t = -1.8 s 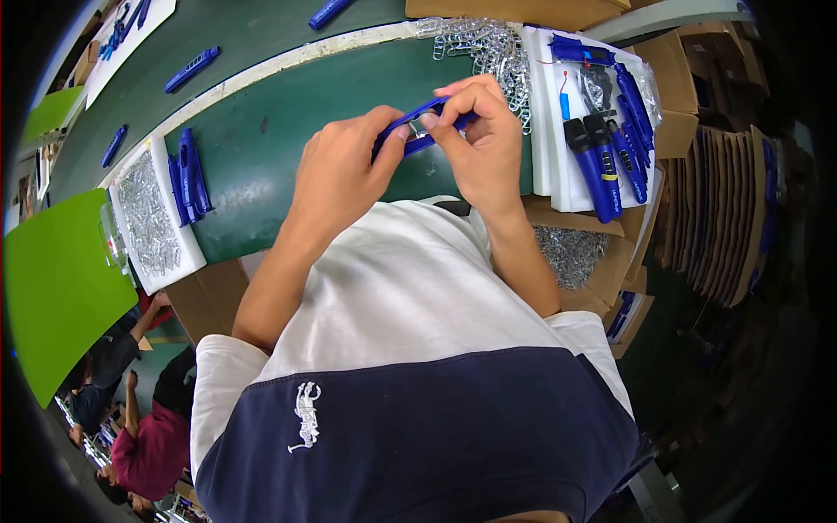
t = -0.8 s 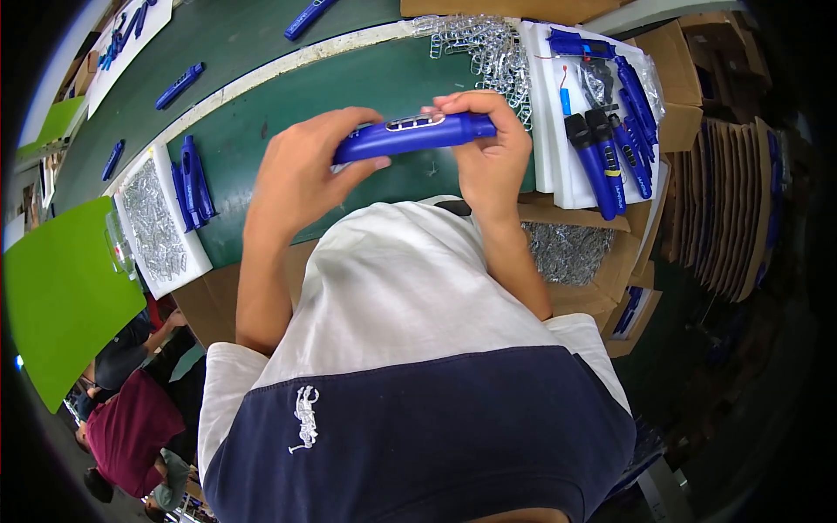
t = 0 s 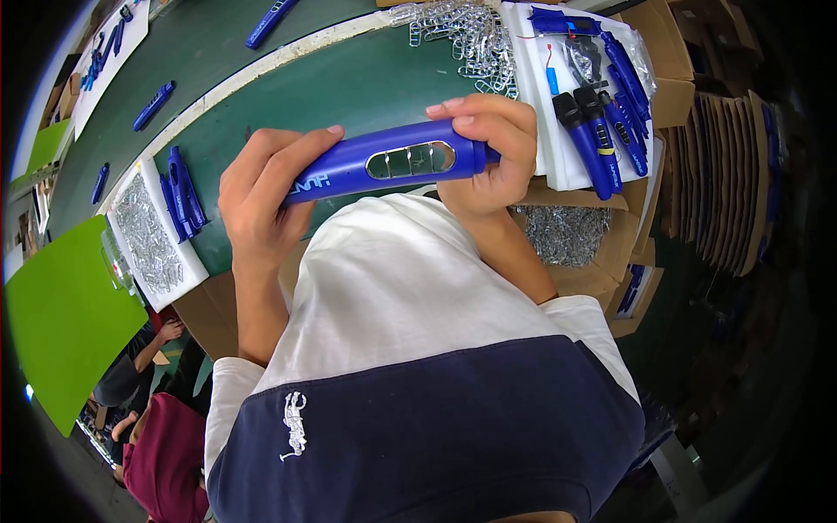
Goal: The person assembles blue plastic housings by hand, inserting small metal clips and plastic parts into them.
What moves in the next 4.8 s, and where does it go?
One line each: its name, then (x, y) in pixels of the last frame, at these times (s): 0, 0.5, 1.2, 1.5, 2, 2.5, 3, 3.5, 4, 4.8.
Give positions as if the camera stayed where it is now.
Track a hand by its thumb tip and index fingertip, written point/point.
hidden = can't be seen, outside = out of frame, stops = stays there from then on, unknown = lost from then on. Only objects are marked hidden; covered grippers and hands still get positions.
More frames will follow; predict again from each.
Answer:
blue plastic housing: (386, 160) (389, 115) outside outside outside stops
blue plastic housing: hidden hidden hidden hidden hidden (165, 184) (275, 132) (346, 156) (380, 131) (364, 126)
silver metal clip frame: (411, 161) (399, 115) hidden hidden hidden outside stops
silver metal clip frame: hidden hidden (473, 111) (471, 106) (478, 110) (484, 114) (372, 114) (378, 132) (392, 132) (394, 126)
left hand: (324, 170)/(334, 126) (356, 156)/(353, 119) (299, 5)/(307, 10) outside (272, 32)/(259, 14) (186, 189)/(173, 194) (293, 131)/(326, 129) (343, 141)/(370, 146) (376, 130)/(369, 130) (351, 163)/(349, 121)
right hand: (418, 125)/(455, 117) (431, 115)/(445, 77) (470, 116)/(479, 111) (467, 110)/(479, 108) (490, 115)/(491, 106) (497, 111)/(500, 103) (393, 100)/(397, 87) (389, 115)/(397, 111) (396, 119)/(419, 115) (411, 132)/(418, 107)

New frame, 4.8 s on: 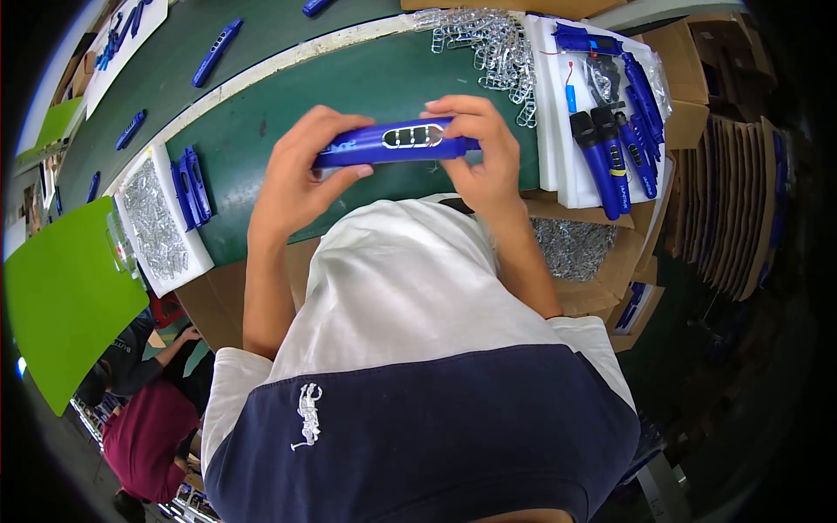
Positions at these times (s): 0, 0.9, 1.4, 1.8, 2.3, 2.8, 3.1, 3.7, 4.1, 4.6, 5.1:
blue plastic housing: (392, 143) (367, 153) (380, 22) outside outside (290, 28) stops
blue plastic housing: hidden hidden hidden hidden hidden (193, 175) (210, 155) (383, 133) (395, 136) (407, 141) (419, 144)
silver metal clip frame: hidden hidden hidden hidden hidden (527, 99) (474, 124) (430, 187) (432, 254) (450, 222) (428, 135)
left hand: (368, 169)/(369, 128) (286, 123)/(342, 127) (307, 82)/(302, 83) outside outside (207, 172)/(192, 178) (220, 171)/(210, 174) (385, 170)/(370, 129) (390, 171)/(378, 130) (405, 176)/(393, 138) (414, 172)/(404, 131)
right hand: (430, 143)/(439, 120) (412, 172)/(427, 122) (479, 127)/(501, 101) (483, 116)/(495, 95) (483, 100)/(501, 83) (524, 97)/(529, 95) (488, 118)/(490, 115) (458, 166)/(456, 146) (445, 257)/(423, 244) (456, 222)/(451, 215) (449, 127)/(457, 126)

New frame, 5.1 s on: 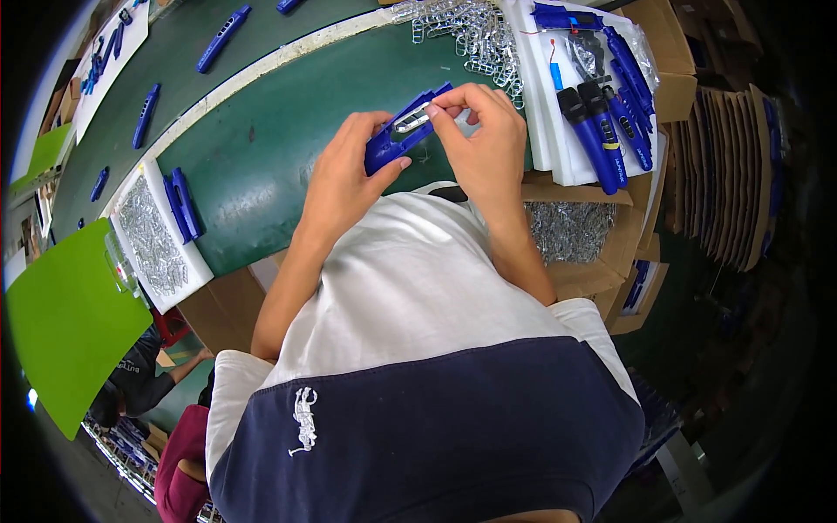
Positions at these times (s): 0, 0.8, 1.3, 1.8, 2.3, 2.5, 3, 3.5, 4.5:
blue plastic housing: (405, 131) (406, 134) (410, 142) (431, 131) (422, 134) (421, 137) (404, 141) (390, 148) outside
silver metal clip frame: (413, 120) (407, 131) (412, 139) (426, 134) (418, 137) (418, 140) (416, 127) (406, 149) outside
left hand: (403, 160)/(390, 120) (405, 160)/(394, 122) (404, 168)/(397, 133) (416, 145)/(411, 128) (407, 130)/(400, 128) (406, 139)/(398, 139) (380, 163)/(377, 129) (358, 184)/(350, 120) outside
right hand: (434, 111)/(442, 108) (421, 112)/(433, 115) (427, 121)/(443, 121) (428, 123)/(448, 104) (424, 123)/(438, 104) (425, 133)/(425, 117) (433, 136)/(435, 112) (415, 174)/(425, 122) (488, 101)/(502, 96)

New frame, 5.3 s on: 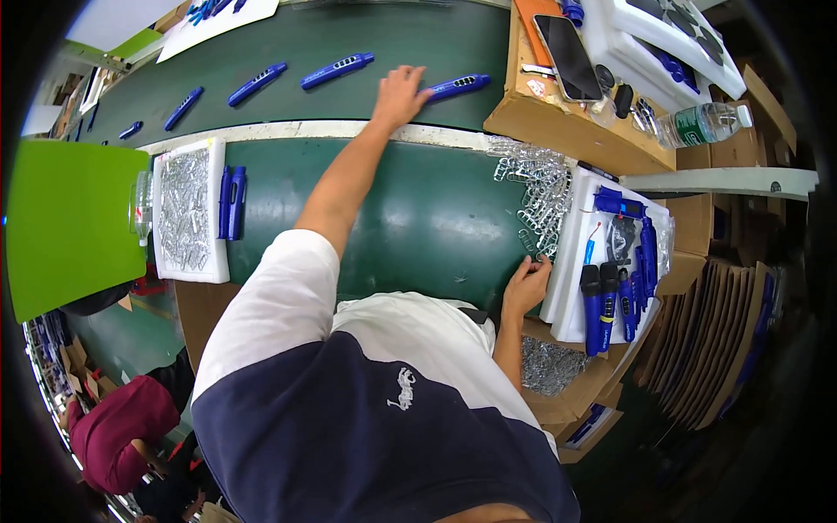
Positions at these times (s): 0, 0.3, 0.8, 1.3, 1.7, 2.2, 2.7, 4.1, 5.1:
blue plastic housing: (336, 71) (344, 65) (430, 44) (331, 93) stops
blue plastic housing: (452, 89) (447, 86) (447, 86) (479, 74) (373, 83) stops
blue plastic housing: (237, 203) (237, 203) (237, 203) (237, 203) (237, 203) (238, 191) (308, 195) (456, 250) (458, 266)
silver metal clip frame: (345, 63) (343, 64) (417, 46) (389, 43) stops
silver metal clip frame: (463, 81) (458, 80) (458, 80) (491, 71) (482, 78) (455, 99) stops
silver metal clip frame: hidden hidden hidden hidden (518, 237) (512, 246) (511, 270) (457, 251) (458, 264)
left hand: (429, 90)/(423, 67) (332, 76)/(323, 59) (414, 58)/(398, 40) (469, 79)/(461, 69) (408, 99)/(402, 81) (240, 203)/(230, 199) (300, 202)/(304, 193) (450, 251)/(443, 256) (445, 273)/(438, 268)
right hand: (532, 259)/(541, 256) (524, 249)/(542, 243) (523, 249)/(539, 244) (522, 249)/(537, 243) (514, 249)/(524, 245) (515, 250)/(520, 240) (518, 259)/(520, 253) (461, 251)/(466, 248) (462, 262)/(471, 252)

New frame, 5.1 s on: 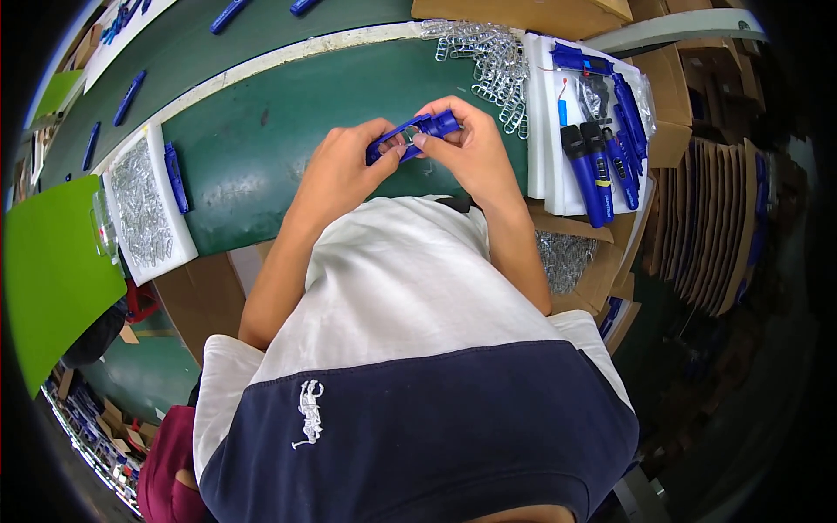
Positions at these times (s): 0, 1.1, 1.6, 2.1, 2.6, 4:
blue plastic housing: (411, 137) (410, 151) (409, 156) (404, 146) (333, 12) outside
silver metal clip frame: (411, 136) (435, 145) (432, 152) (434, 141) outside outside
left hand: (398, 148)/(390, 148) (368, 175)/(373, 124) (362, 181)/(369, 129) (361, 172)/(370, 124) (305, 36)/(305, 20) (186, 180)/(176, 180)
right hand: (414, 131)/(421, 119) (425, 146)/(448, 130) (423, 144)/(448, 132) (425, 141)/(447, 131) (487, 133)/(500, 117) (488, 126)/(502, 118)

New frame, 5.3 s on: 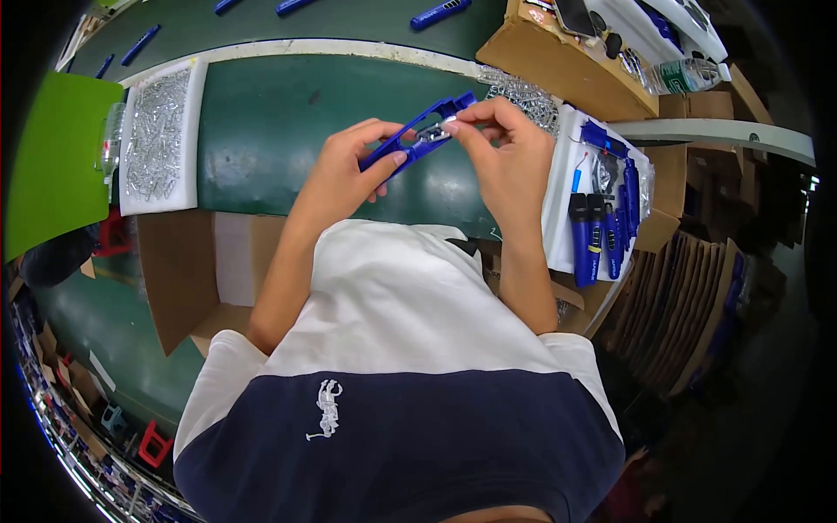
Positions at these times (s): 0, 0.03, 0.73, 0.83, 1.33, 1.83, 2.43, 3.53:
blue plastic housing: (415, 136) (416, 137) (428, 142) (435, 141) (436, 155) (431, 159) (419, 155) (409, 142)
silver metal clip frame: (434, 132) (436, 130) (428, 140) (432, 142) (428, 155) (423, 164) (429, 155) (428, 148)
left hand: (404, 159)/(413, 143) (404, 158)/(413, 143) (412, 147)/(410, 144) (417, 143)/(412, 138) (409, 152)/(399, 153) (405, 165)/(398, 159) (378, 187)/(375, 136) (347, 127)/(366, 128)
right hand: (454, 127)/(461, 120) (451, 127)/(460, 120) (436, 135)/(457, 133) (439, 135)/(463, 126) (433, 149)/(454, 137) (435, 165)/(438, 146) (434, 187)/(455, 146) (434, 176)/(448, 130)

